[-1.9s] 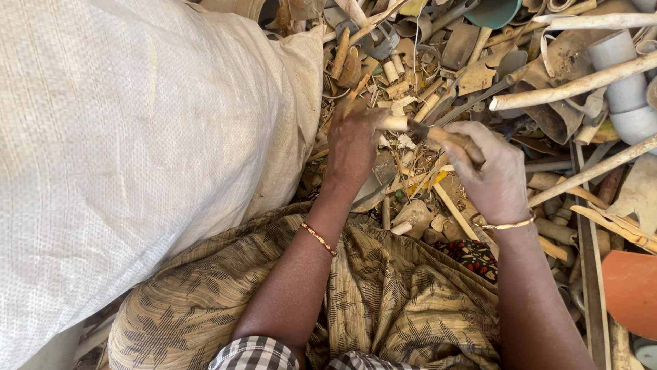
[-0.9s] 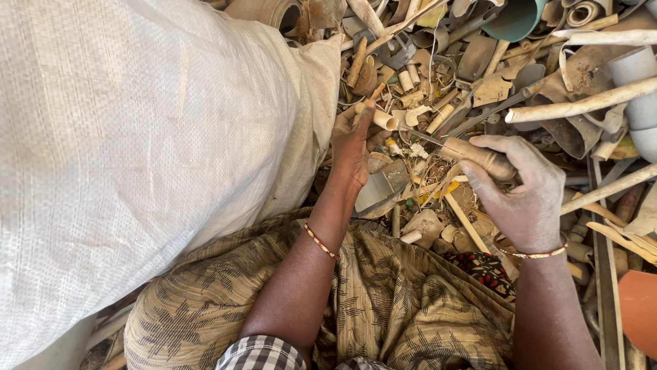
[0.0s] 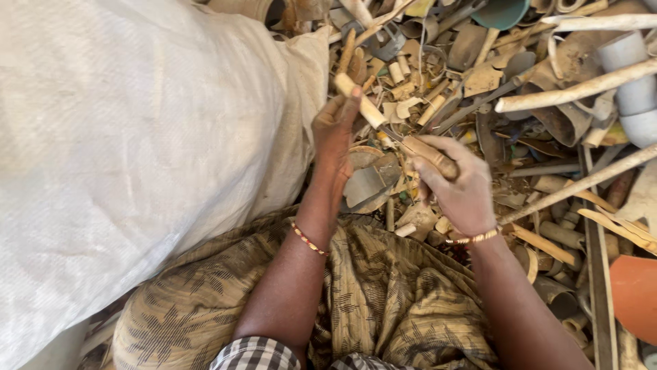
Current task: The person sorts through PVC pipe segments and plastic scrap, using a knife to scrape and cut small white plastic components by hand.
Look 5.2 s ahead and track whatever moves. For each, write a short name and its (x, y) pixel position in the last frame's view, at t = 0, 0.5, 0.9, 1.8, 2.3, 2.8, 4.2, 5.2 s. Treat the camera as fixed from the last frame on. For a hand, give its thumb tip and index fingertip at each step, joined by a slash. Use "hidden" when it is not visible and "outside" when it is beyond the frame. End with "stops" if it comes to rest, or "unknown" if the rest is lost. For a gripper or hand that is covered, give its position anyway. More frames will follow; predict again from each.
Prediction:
short cream PVC pipe piece: (360, 101) (354, 98) (333, 108) (328, 102) (345, 112) (390, 196) (366, 151) (356, 147)
wooden-handled knife: (419, 150) (405, 145) (439, 135) (446, 123) (450, 115) (454, 219) (439, 179) hidden
cream PVC tee fitting: hidden hidden hidden (401, 101) (425, 123) (430, 209) (394, 140) (385, 140)
left hand: (356, 92)/(357, 96) (356, 89)/(357, 87) (339, 97)/(330, 90) (346, 99)/(345, 96) (364, 109)/(365, 99) (419, 193)/(421, 187) (396, 134)/(384, 138) (388, 133)/(371, 128)
right hand: (413, 164)/(419, 141) (406, 160)/(409, 132) (432, 138)/(434, 128) (405, 114)/(405, 96) (422, 134)/(425, 119) (430, 225)/(442, 198) (464, 191)/(462, 187) (415, 178)/(411, 171)

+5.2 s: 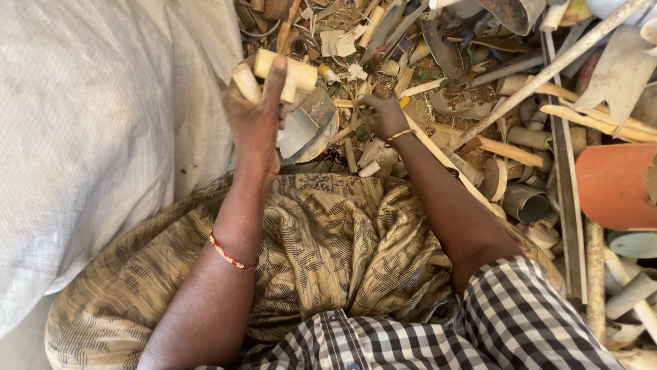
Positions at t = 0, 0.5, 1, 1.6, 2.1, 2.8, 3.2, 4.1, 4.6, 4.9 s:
short cream PVC pipe piece: (251, 92) (246, 95) (241, 90) (276, 133) (287, 182) (348, 150) (350, 113) (343, 88) (362, 113) (362, 139)
cream PVC tee fitting: (286, 75) (279, 77) (278, 75) (308, 108) (359, 172) (410, 157) (409, 130) (411, 98) (398, 121) (396, 147)
flat pointed cream plastic strip: (372, 26) (372, 26) (385, 30) (426, 123) (416, 128) (427, 126) (427, 97) (440, 140) (439, 151) (414, 145)
left hand: (281, 65)/(270, 64) (273, 66)/(266, 67) (273, 68)/(268, 69) (288, 84)/(309, 85) (338, 181)/(338, 150) (419, 159)/(385, 141) (410, 110)/(388, 116) (399, 97)/(378, 87) (410, 108)/(394, 107) (409, 137)/(409, 125)
right hand: (367, 113)/(362, 105) (352, 104)/(350, 98) (383, 51)/(388, 52) (457, 232)/(451, 213) (431, 279)/(433, 256) (435, 235)/(416, 252) (443, 165)/(433, 178) (454, 247)/(456, 238) (472, 277)/(467, 257) (481, 291)/(484, 283)

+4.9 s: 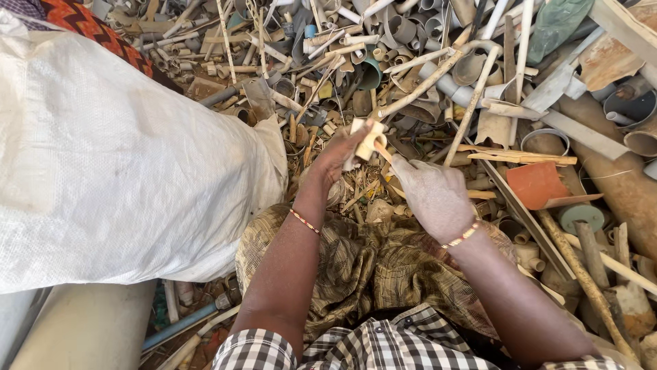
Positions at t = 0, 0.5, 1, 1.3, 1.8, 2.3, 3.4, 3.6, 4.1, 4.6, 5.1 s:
short cream PVC pipe piece: (354, 139) (358, 144) (357, 143) (358, 144) (355, 119) (356, 129) (343, 122) (343, 121) (342, 124) (338, 122) (344, 123)
cream PVC tee fitting: (371, 140) (375, 142) (376, 139) (375, 140) (376, 123) (375, 131) (369, 130) (368, 132) (367, 137) (362, 124) (371, 135)
flat pointed cream plastic strip: (388, 156) (403, 158) (385, 163) (385, 164) (446, 149) (412, 164) (378, 155) (375, 156) (382, 162) (381, 159) (368, 159)
left hand: (370, 126)/(376, 133) (372, 126)/(380, 133) (374, 124)/(383, 128) (374, 126)/(386, 128) (383, 130)/(375, 112) (380, 139)/(373, 118) (360, 120)/(351, 128) (359, 119)/(355, 130) (360, 119)/(359, 121) (352, 111)/(352, 111) (363, 117)/(357, 116)
right hand: (417, 168)/(415, 162) (403, 164)/(405, 150) (397, 169)/(397, 164) (391, 175)/(394, 168) (455, 151)/(455, 148) (426, 168)/(423, 158) (392, 182)/(387, 169) (387, 182)/(382, 170) (390, 173)/(383, 162) (392, 177)/(388, 163) (378, 174)/(375, 162)

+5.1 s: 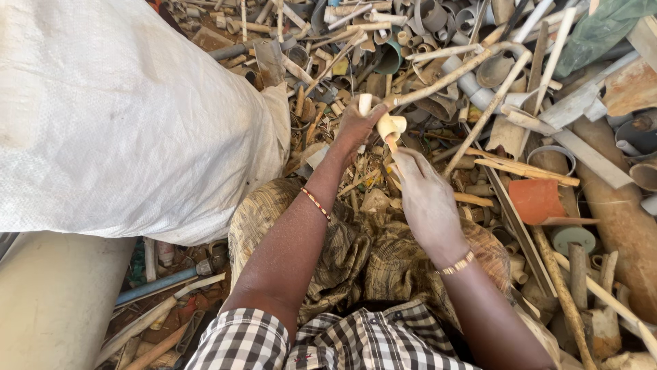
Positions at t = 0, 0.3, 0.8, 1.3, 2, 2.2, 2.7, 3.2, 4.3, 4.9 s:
short cream PVC pipe piece: (364, 109) (360, 106) (359, 109) (363, 120) (363, 108) (363, 107) (364, 117) (373, 117) (384, 142) (399, 148)
cream PVC tee fitting: (391, 126) (388, 121) (391, 113) (383, 123) (381, 126) (381, 125) (385, 124) (388, 136) (401, 145) (411, 146)
flat pointed cream plastic strip: (395, 154) (400, 152) (420, 164) (420, 151) (412, 160) (415, 161) (446, 170) (439, 183) (448, 175) (464, 175)
left hand: (387, 106)/(379, 103) (382, 102)/(370, 99) (379, 97)/(374, 90) (380, 102)/(380, 114) (380, 103)/(380, 113) (379, 102)/(378, 112) (385, 99)/(392, 94) (397, 111)/(402, 99) (411, 145)/(416, 115) (410, 160)/(434, 120)
right hand: (404, 172)/(402, 159) (411, 164)/(407, 155) (437, 174)/(428, 166) (439, 163)/(433, 154) (426, 174)/(423, 165) (425, 174)/(421, 165) (462, 191)/(460, 182) (458, 193)/(456, 189) (457, 179)/(450, 171) (483, 184)/(478, 176)

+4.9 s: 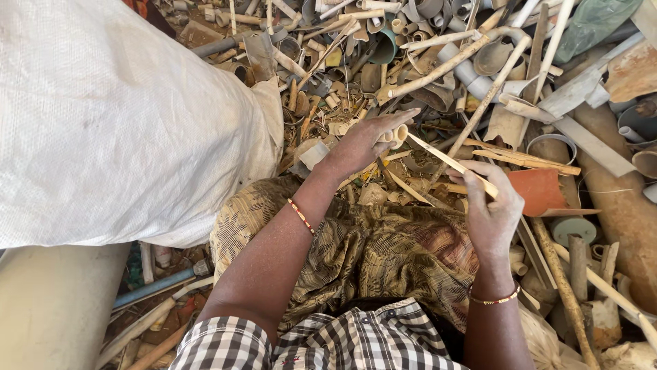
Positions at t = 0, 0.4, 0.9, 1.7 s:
short cream PVC pipe piece: (386, 137) (388, 138) (389, 145) (355, 135)
cream PVC tee fitting: (397, 135) (399, 137) (400, 144) (377, 110)
flat pointed cream plastic strip: (452, 163) (427, 157) (427, 160) (428, 163)
left hand: (398, 149)/(420, 107) (401, 153)/(421, 111) (401, 158)/(426, 121) (366, 99)/(369, 105)
right hand: (471, 172)/(466, 164) (438, 172)/(439, 166) (438, 173)/(436, 167) (445, 172)/(440, 165)

